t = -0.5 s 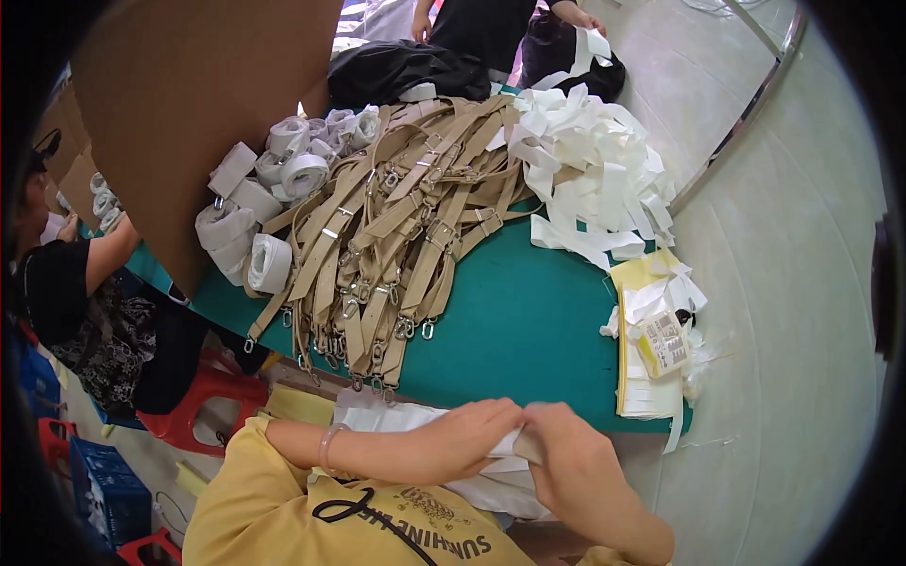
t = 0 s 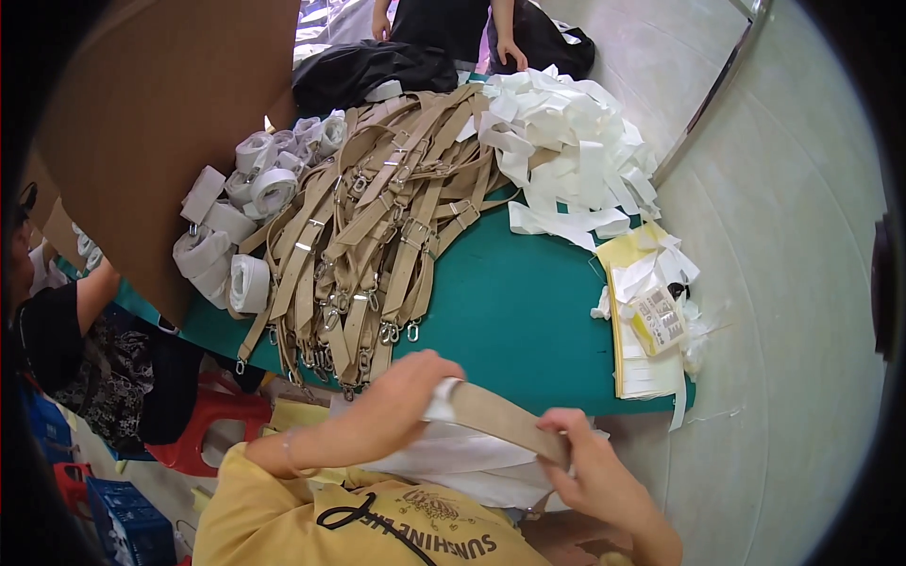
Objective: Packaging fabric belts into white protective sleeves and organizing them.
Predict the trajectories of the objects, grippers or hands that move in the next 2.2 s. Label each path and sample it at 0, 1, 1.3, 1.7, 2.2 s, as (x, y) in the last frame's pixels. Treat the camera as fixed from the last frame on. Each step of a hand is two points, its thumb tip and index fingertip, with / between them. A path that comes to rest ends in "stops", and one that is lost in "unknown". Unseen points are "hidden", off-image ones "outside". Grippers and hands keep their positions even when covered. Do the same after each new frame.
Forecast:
beige fabric belt with metal clasp: (507, 420) (563, 421) (570, 411) (588, 410) (593, 385)
white protective sleeve: (440, 402) (525, 424) (504, 393) (546, 409) (523, 374)
left hand: (438, 423)/(467, 389) (494, 435)/(532, 399) (479, 404)/(506, 370) (542, 439)/(555, 391) (535, 412)/(543, 342)
right hand: (549, 463)/(543, 430) (594, 434)/(587, 420) (593, 448)/(608, 422) (623, 429)/(614, 412) (667, 430)/(648, 410)

